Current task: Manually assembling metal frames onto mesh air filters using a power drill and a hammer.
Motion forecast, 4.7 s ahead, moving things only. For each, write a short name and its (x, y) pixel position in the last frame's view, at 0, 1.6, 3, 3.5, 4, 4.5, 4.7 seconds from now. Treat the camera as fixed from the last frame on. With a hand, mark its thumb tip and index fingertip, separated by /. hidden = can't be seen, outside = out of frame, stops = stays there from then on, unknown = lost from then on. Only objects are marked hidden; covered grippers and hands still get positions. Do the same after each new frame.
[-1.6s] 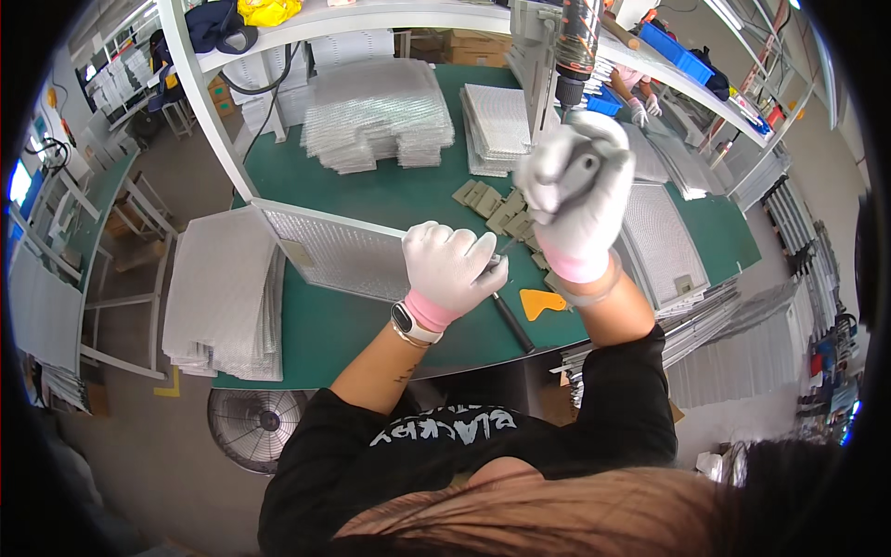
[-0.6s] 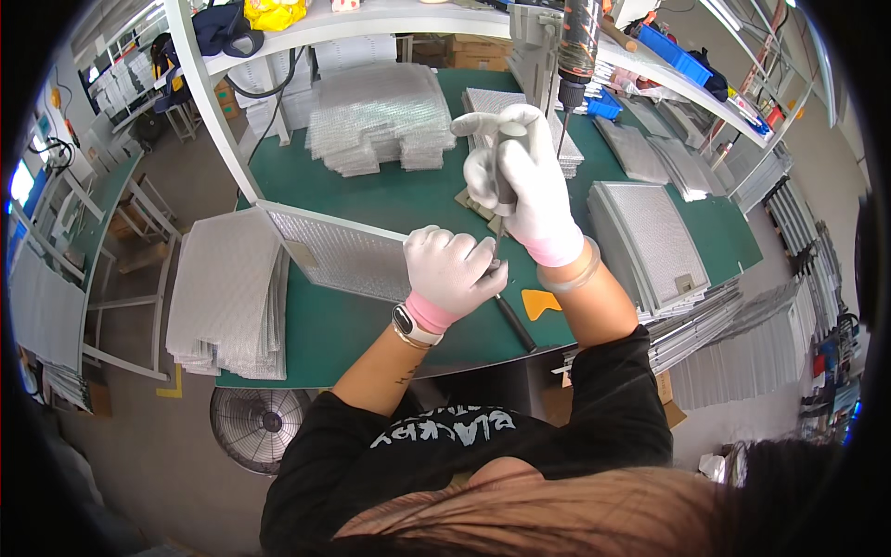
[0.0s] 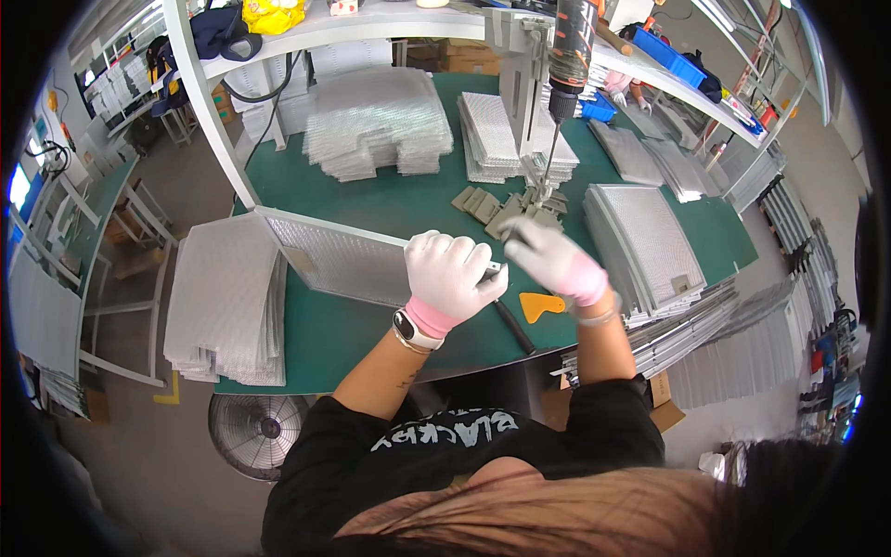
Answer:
framed mesh filter: (356, 262) (362, 253) (383, 329) (417, 373) (457, 399) stops
gray-handled awl: (510, 240) (534, 269) stops
orange power drill with screw feeder: (571, 53) (522, 105) (533, 81) (527, 125) (513, 196) (496, 239) (497, 241)
left hand: (499, 267)/(484, 259) (498, 253)/(497, 243) (411, 415)/(395, 413) (390, 329)/(373, 318) (446, 388)/(426, 389) (452, 389)/(438, 379) (456, 390)/(448, 372)
right hand: (512, 253)/(506, 233) (538, 73)/(495, 49) (587, 22)/(566, 26) (569, 102)/(521, 62) (516, 214)/(485, 150) (466, 292)/(446, 222) (471, 301)/(448, 243)

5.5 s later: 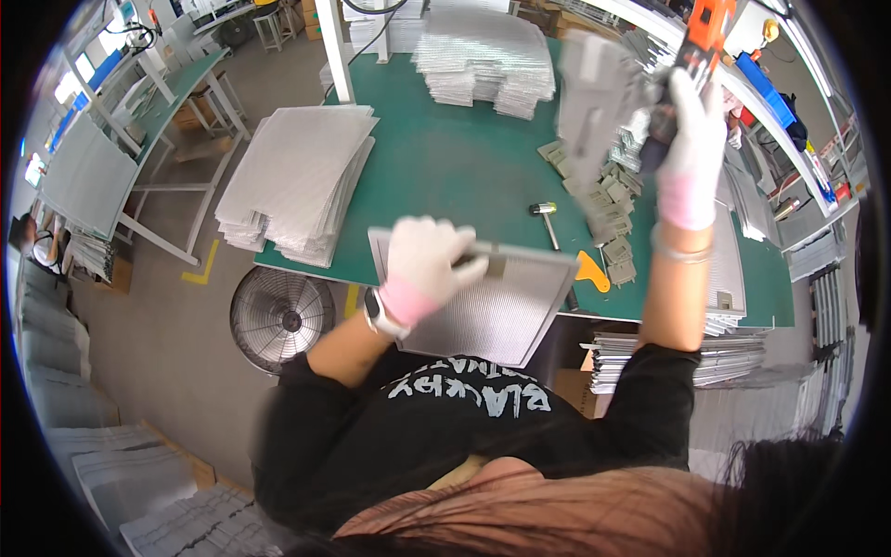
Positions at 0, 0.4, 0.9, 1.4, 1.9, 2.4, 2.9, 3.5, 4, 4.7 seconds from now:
framed mesh filter: (476, 299) (471, 218) (577, 300) (712, 243) stops
orange power drill with screw feeder: (685, 84) (721, 44) (681, 37) stops
fine notched mesh sheet: (292, 174) (292, 174) (292, 174) (297, 166) (435, 213) (449, 228) (455, 233) (455, 240) hidden hidden
coarse notched mesh sheet: (484, 47) (484, 47) (484, 47) (484, 47) (484, 47) (483, 39) (496, 40) (456, 218) (455, 230) (453, 229)
left hand: (479, 255)/(466, 242) (485, 121)/(463, 116) (403, 217)/(394, 179) (266, 217)/(250, 190) (460, 314)/(431, 263) (445, 263)/(428, 219) (433, 242)/(411, 214) (406, 265)/(381, 230) stops
right hand: (679, 73)/(680, 58) (697, 70)/(747, 41) (672, 326)/(687, 290) (732, 312)/(744, 309) (588, 163)/(594, 147) (523, 63)/(545, 54) (572, 59)/(593, 45) (509, 281)/(520, 258) (507, 286)/(518, 263) (503, 286)/(514, 263)

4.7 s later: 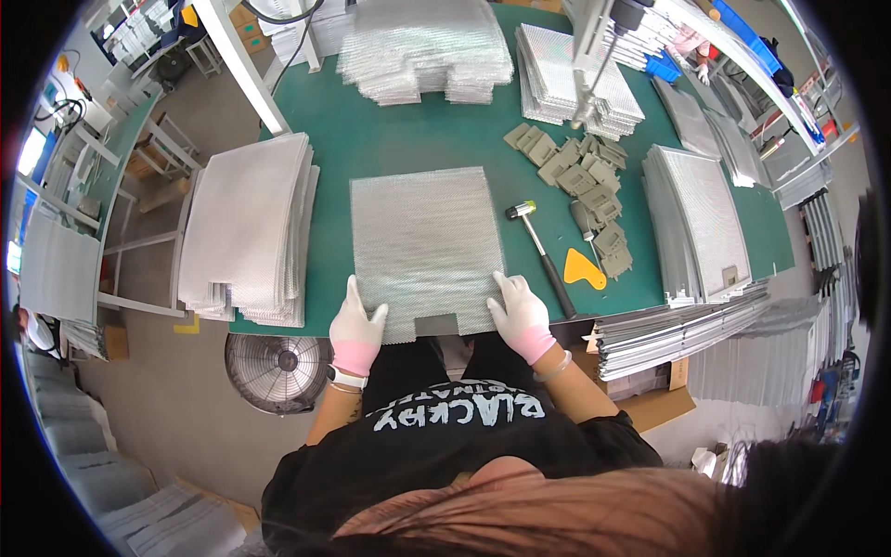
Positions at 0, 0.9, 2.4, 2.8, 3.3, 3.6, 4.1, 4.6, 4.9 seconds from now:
coarse notched mesh sheet: (426, 251) (424, 232) hidden hidden hidden hidden hidden hidden hidden
shiny notched mesh sheet: (574, 70) (573, 61) (424, 224) (423, 232) (427, 227) (434, 223) (455, 267) (439, 248) (427, 248)
left hand: (385, 307)/(350, 275) (382, 292)/(368, 256) (397, 281)/(360, 243) (398, 278)/(369, 244) (395, 278)/(367, 244) (390, 278)/(381, 235) (395, 313)/(387, 271) (388, 312)/(407, 310) (388, 322)/(391, 303)
right hand: (491, 301)/(498, 273) (546, 78)/(574, 77) (501, 256)/(529, 200) (483, 259)/(501, 217) (483, 254)/(494, 223) (585, 235)/(588, 221) (589, 235)/(592, 226) (607, 240)/(607, 232) (630, 243)/(629, 235)

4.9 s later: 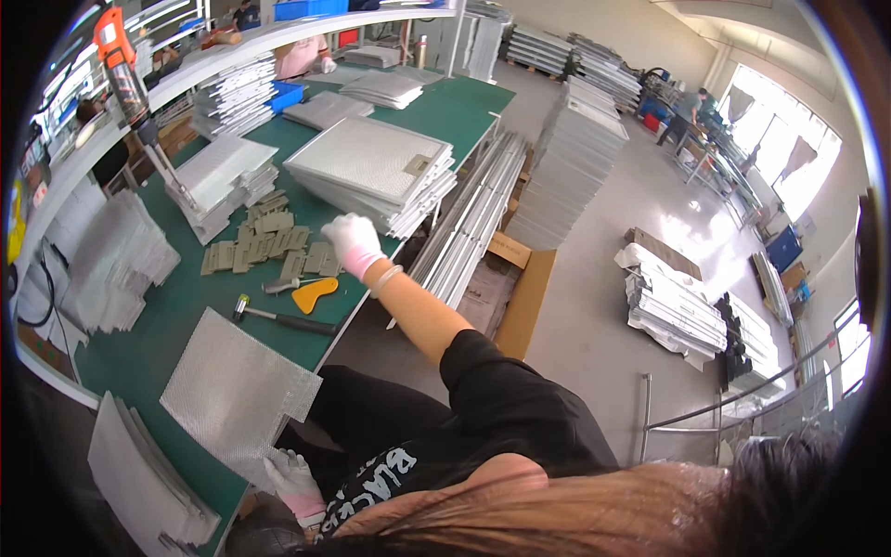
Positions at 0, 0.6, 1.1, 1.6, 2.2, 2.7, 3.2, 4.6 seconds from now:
shiny notched mesh sheet: (237, 393) (211, 403) (204, 406) (206, 405) (204, 409) (200, 407) (193, 373) (193, 373)
olive plastic latch: (334, 234) (304, 448) (297, 441) (304, 443) (299, 444) (296, 446) (300, 441) hidden
left hand: (276, 465)/(266, 451) (294, 460)/(303, 450) (297, 461)/(302, 453) (296, 462)/(308, 457) (299, 462)/(309, 456) (312, 447)/(328, 446) (328, 466)/(339, 456) (275, 383)/(285, 337)
right hand: (334, 238)/(328, 234) (325, 436)/(321, 436) (320, 429)/(321, 427) (330, 439)/(330, 433) (321, 433)/(321, 431) (320, 412)/(327, 421) (321, 434)/(323, 449) (398, 337)/(393, 330)

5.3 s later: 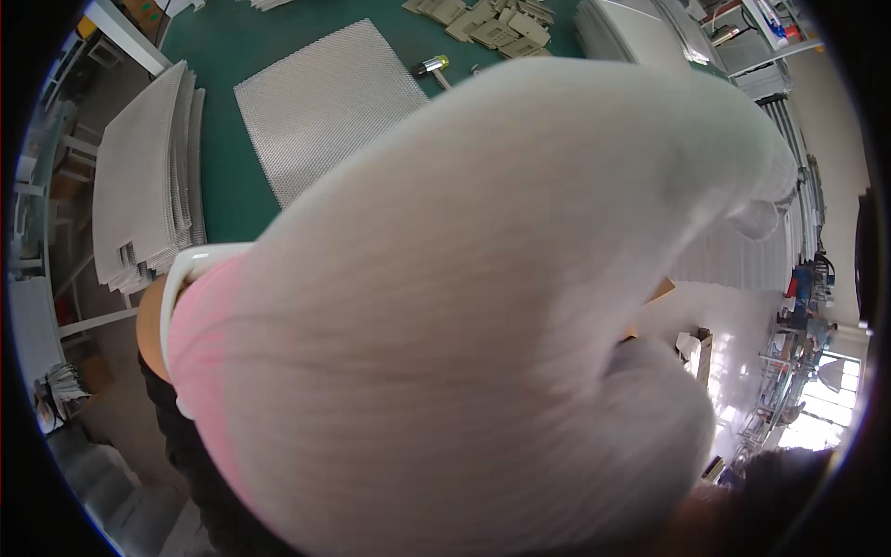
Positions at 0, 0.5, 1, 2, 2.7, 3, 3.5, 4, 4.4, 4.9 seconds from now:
shiny notched mesh sheet: (323, 104) (323, 104) (323, 104) (323, 104) (306, 93) (302, 104) (299, 107) (294, 126) (224, 74) hidden
olive plastic latch: hidden (403, 179) (403, 179) (403, 179) (317, 153) (322, 161) (335, 164) (345, 170) (353, 194) (197, 245)
aluminum frame strip: hidden (595, 200) (480, 191) (469, 235) (439, 209) (448, 208) (470, 208) (483, 218) (500, 240) (477, 191)
left hand: (589, 451)/(664, 393) (363, 326)/(400, 253) (326, 201)/(348, 175) (399, 270)/(385, 240) (389, 119)/(390, 116) (402, 122)/(406, 118) (250, 207)/(236, 193) (263, 194)/(273, 172) (261, 217)/(225, 183) (132, 274)/(131, 263)
right hand: (510, 214)/(508, 211) (491, 221)/(488, 216) (467, 250)/(457, 244) (438, 148)/(428, 154) (434, 186)/(426, 151) (427, 141)/(425, 109) (404, 109)/(439, 66) (428, 113)/(429, 107) (466, 129)/(458, 118) (438, 49)/(426, 52)

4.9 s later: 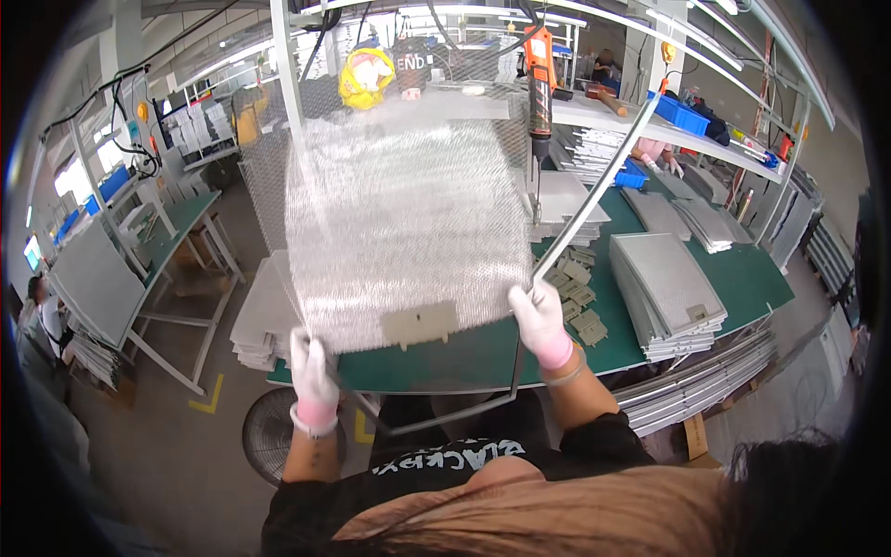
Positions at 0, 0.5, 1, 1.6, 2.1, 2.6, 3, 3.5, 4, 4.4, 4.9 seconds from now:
shiny notched mesh sheet: (411, 223) (442, 166) (437, 180) (441, 200) (448, 248) (448, 313) (432, 285) (456, 395) (460, 395) stops
olive plastic latch: (419, 323) (445, 272) (446, 287) (450, 296) (449, 323) (445, 350) (434, 302) (440, 335) (455, 333) hidden hidden
aluminum frame strip: (519, 355) (522, 331) (526, 329) (529, 316) (523, 322) (543, 320) (519, 306) (534, 371) stops
left hand: (316, 339)/(317, 334) (356, 281)/(354, 272) (359, 291)/(352, 259) (380, 302)/(376, 282) (363, 297)/(363, 276) (382, 347)/(382, 332) (363, 302)/(367, 286) (405, 404)/(422, 383) (458, 375)/(473, 364) (476, 378)/(490, 370) (459, 376)/(468, 370)
right hand: (507, 288)/(502, 289) (521, 261)/(528, 263) (526, 271)/(527, 274) (517, 293)/(515, 282) (520, 282)/(531, 289) (516, 331)/(516, 317) (535, 265)/(530, 260) (581, 440)/(576, 419) (575, 445)/(574, 419) (571, 445)/(582, 412) (567, 428)/(567, 416)

